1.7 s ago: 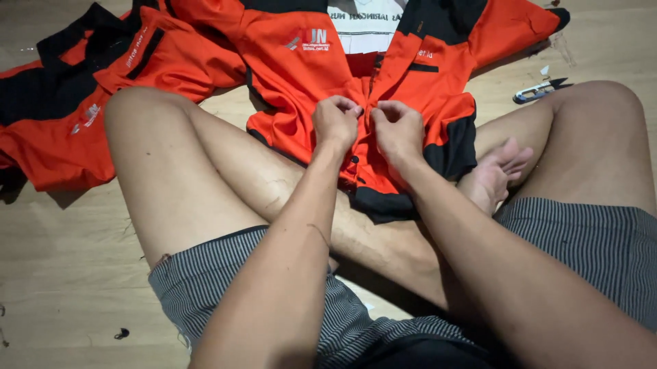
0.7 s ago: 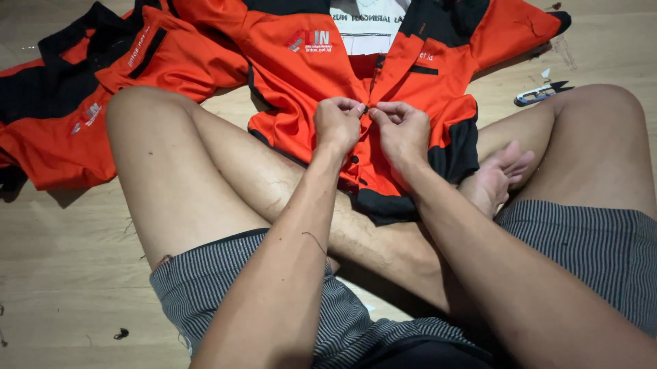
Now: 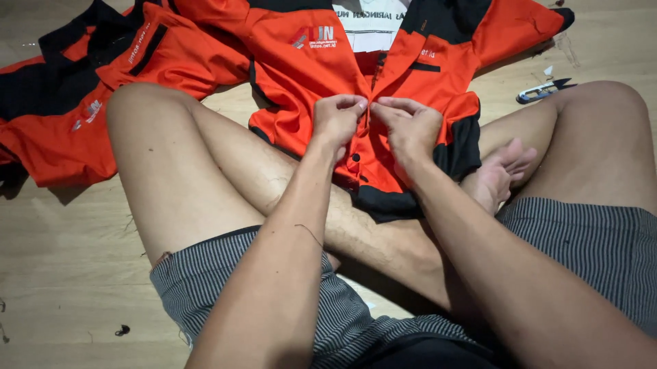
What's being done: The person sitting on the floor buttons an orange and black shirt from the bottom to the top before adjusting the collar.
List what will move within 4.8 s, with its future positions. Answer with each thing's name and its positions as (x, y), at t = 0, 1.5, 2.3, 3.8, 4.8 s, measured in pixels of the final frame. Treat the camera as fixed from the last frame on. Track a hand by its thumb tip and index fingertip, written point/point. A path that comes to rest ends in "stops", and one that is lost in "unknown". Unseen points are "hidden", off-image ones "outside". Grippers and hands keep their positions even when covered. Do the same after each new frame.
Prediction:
left hand: (366, 101)/(365, 97) (361, 99)/(366, 108) (363, 110)/(369, 107) (359, 116)/(360, 109) (357, 114)/(360, 107)
right hand: (371, 105)/(379, 97) (366, 109)/(371, 107) (370, 111)/(378, 111) (400, 87)/(402, 88) (390, 108)/(391, 97)

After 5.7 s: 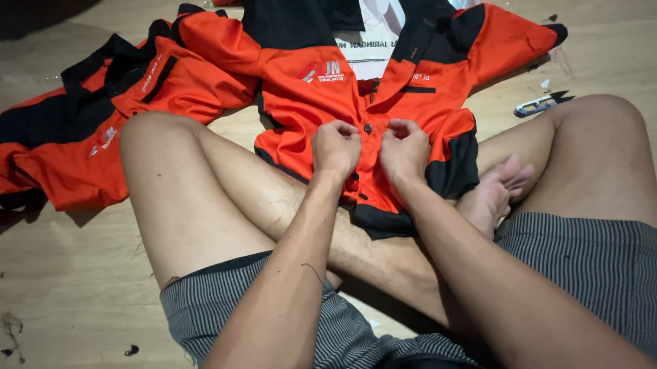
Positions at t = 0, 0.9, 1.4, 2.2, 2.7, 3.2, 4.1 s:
orange and black button-up shirt: (369, 93) (373, 116) stops
left hand: (352, 137)/(357, 131) (347, 128)/(334, 134) (361, 118)/(353, 113) (364, 112)/(348, 103) (374, 116)/(372, 109) (375, 120)/(374, 115) (377, 122)/(371, 116)
right hand: (391, 133)/(390, 123) (383, 151)/(411, 147) (390, 127)/(398, 125) (369, 119)/(382, 108) (375, 124)/(385, 111) (372, 127)/(384, 116) (381, 122)/(384, 119)

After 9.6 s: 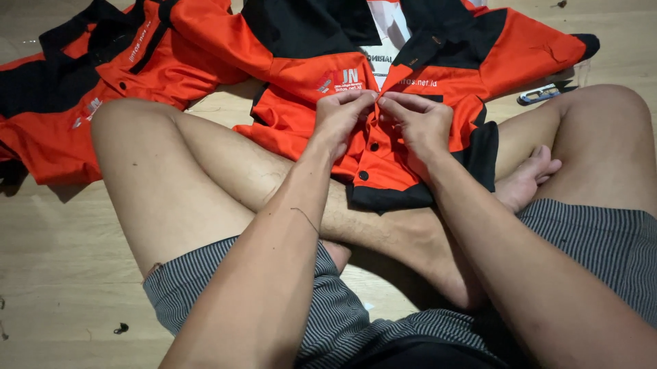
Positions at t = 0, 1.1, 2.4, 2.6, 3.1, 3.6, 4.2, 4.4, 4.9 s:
left hand: (383, 94)/(378, 92) (376, 99)/(375, 98) (371, 109)/(369, 101) (369, 110)/(369, 104) (367, 115)/(368, 104) (369, 115)/(374, 105) (371, 110)/(375, 100) (372, 107)/(376, 102) (371, 101)/(378, 106)
right hand: (379, 103)/(386, 92) (375, 111)/(378, 97) (378, 106)/(380, 101) (379, 108)/(381, 103) (378, 115)/(377, 109) (374, 113)/(380, 111) (380, 110)/(385, 106) stops

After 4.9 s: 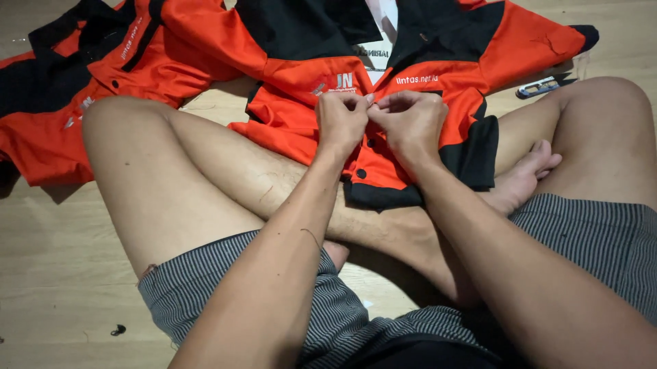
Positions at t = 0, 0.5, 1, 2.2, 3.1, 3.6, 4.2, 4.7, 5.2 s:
orange and black button-up shirt: (372, 95) (376, 91) (365, 94) (375, 117) (368, 113) stops
left hand: (369, 97)/(375, 102) (375, 83)/(381, 98) (365, 96)/(343, 73) (364, 19)/(348, 13) (356, 161)/(364, 106) (359, 119)/(364, 119) (358, 104)/(359, 108) stops
right hand: (374, 107)/(378, 101) (380, 92)/(384, 94) (394, 115)/(387, 94) (379, 105)/(392, 109) (373, 121)/(383, 116) (374, 114)/(377, 105) (374, 108)/(378, 98) (369, 110)/(373, 97) (371, 113)/(372, 108)

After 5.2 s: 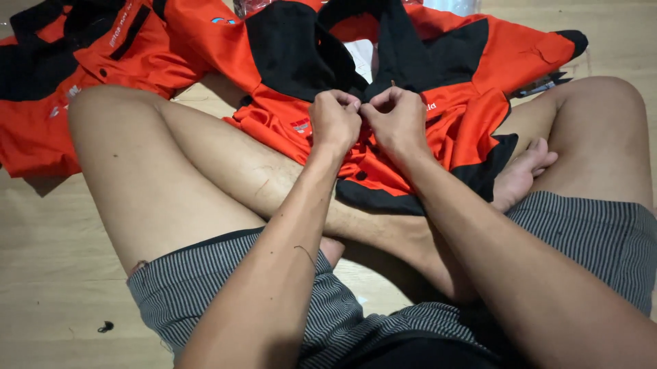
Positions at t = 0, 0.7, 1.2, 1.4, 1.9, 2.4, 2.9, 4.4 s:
left hand: (355, 104)/(359, 103) (359, 99)/(361, 97) (363, 90)/(362, 85) (362, 91)/(362, 88) (364, 90)/(366, 88) (365, 90)/(364, 87) (362, 94)/(362, 87) (367, 102)/(367, 91)
right hand: (367, 109)/(368, 104) (372, 99)/(369, 95) (371, 96)/(373, 89) (368, 99)/(373, 93) (368, 96)/(372, 94) (364, 98)/(368, 96) (359, 100)/(366, 96) (370, 86)/(374, 79)

